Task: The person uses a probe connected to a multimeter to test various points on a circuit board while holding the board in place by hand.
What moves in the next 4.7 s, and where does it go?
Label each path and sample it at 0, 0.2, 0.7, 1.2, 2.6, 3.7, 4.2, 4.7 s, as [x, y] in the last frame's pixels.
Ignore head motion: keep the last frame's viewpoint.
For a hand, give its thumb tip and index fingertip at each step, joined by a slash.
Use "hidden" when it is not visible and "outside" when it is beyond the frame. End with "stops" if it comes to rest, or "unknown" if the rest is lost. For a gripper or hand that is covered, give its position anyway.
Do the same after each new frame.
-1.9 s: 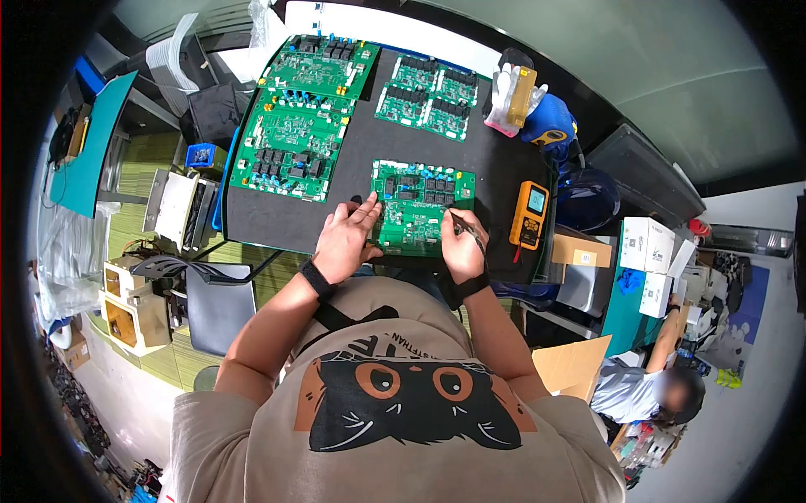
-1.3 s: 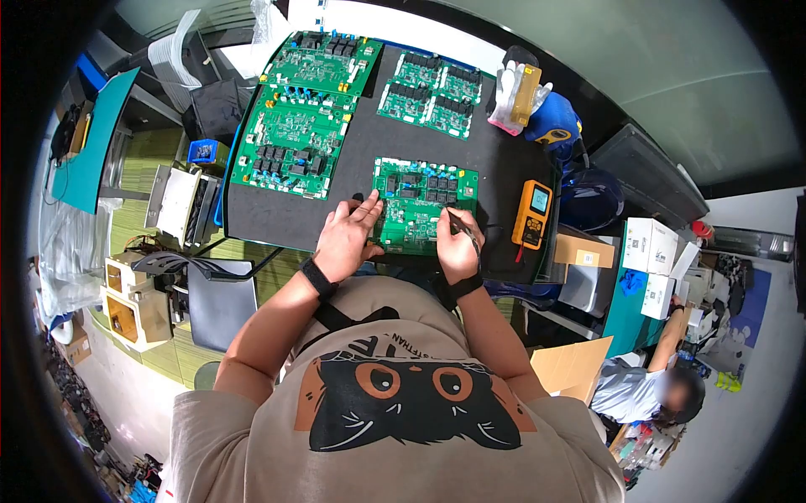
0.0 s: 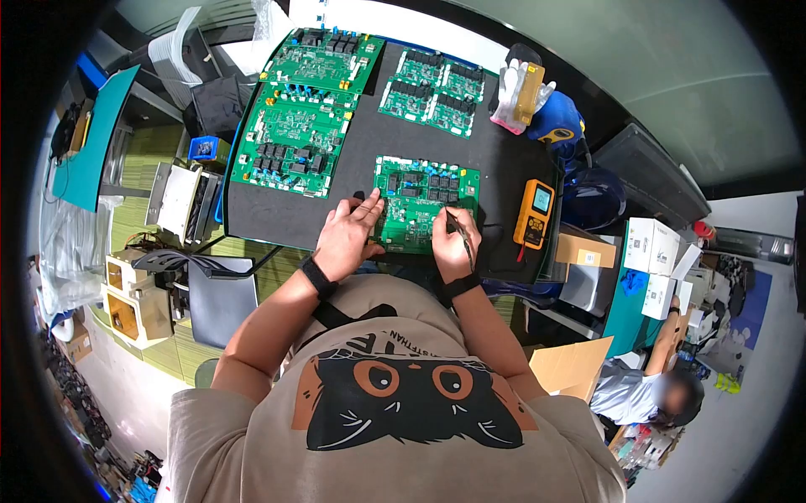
black pen-shaped test probe: [458, 228] [459, 227] [460, 217] [463, 201] stops

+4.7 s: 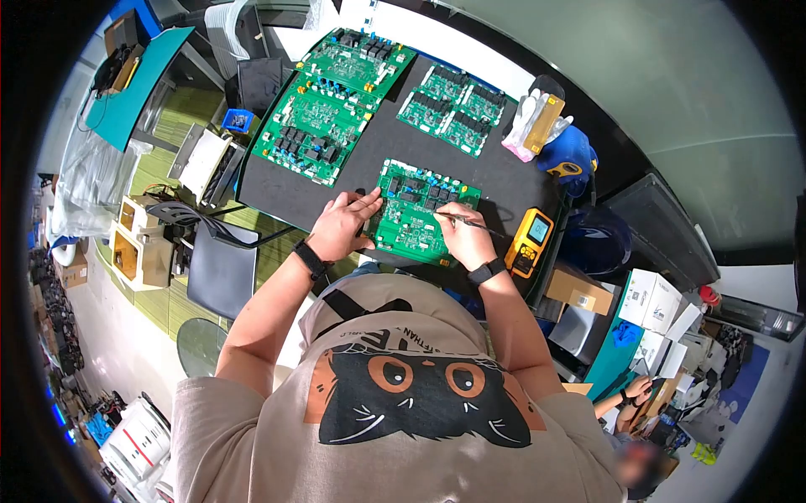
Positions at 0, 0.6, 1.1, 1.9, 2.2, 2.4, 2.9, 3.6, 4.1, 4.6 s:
black pen-shaped test probe: [458, 218] [460, 219] [462, 217] [462, 217] [460, 219] [460, 217] [462, 218] [462, 218] [462, 220] [473, 234]
right hand: [437, 217]/[440, 213] [440, 220]/[441, 215] [441, 218]/[441, 212] [442, 218]/[442, 212] [440, 218]/[440, 213] [440, 217]/[440, 212] [441, 218]/[441, 213] [440, 218]/[441, 214] [442, 219]/[441, 215] [448, 232]/[448, 227]

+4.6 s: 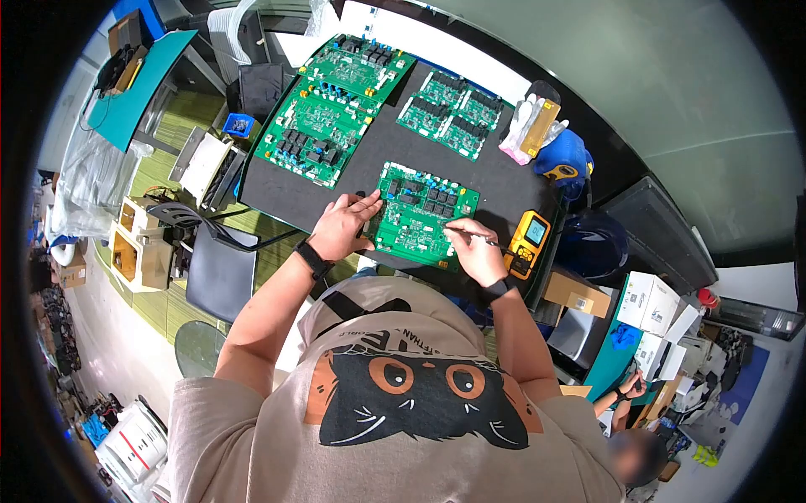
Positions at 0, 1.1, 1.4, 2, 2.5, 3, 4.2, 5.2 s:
black pen-shaped test probe: [471, 235] [467, 249] [466, 249] [465, 251] stops
right hand: [447, 233]/[447, 229] [445, 247]/[446, 242] [444, 248]/[445, 243] stops

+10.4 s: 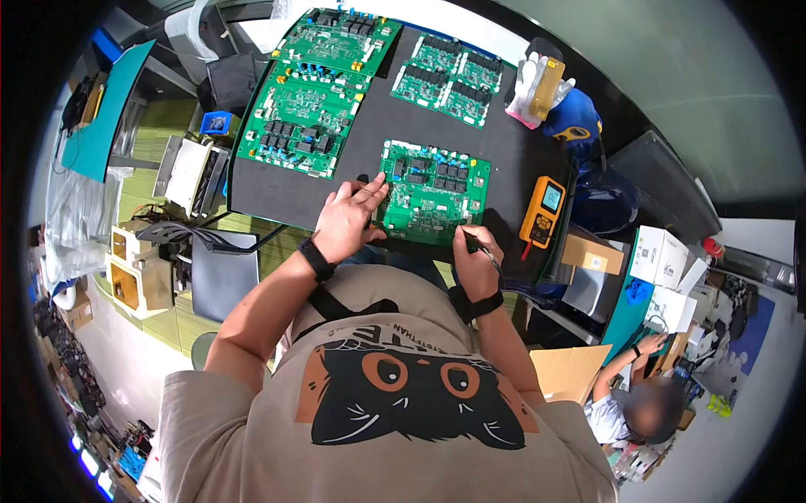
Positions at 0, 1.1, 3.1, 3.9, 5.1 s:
black pen-shaped test probe: [479, 246] [465, 254] [465, 254] [467, 250] [465, 238]
right hand: [458, 230]/[463, 230] [450, 234]/[456, 232] [451, 234]/[454, 237] [451, 232]/[454, 236] [440, 241]/[443, 235]

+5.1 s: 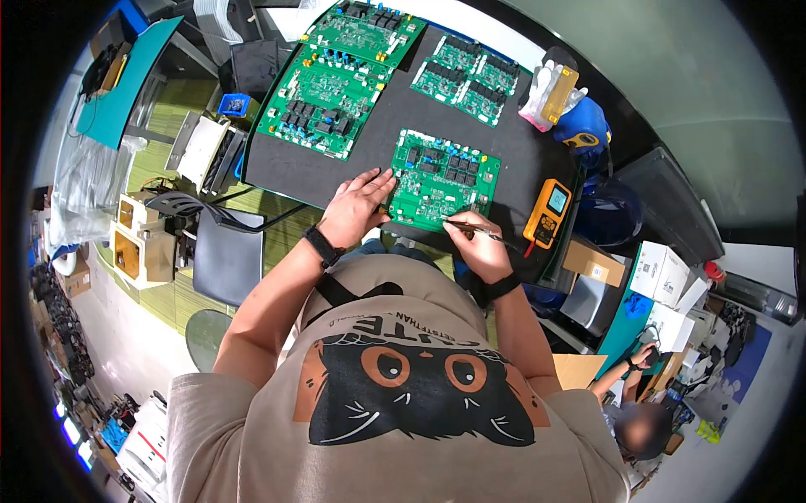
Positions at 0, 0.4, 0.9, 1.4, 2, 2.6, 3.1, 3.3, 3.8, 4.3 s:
black pen-shaped test probe: [471, 228] [473, 229] [467, 241] [454, 250] [444, 254] stops

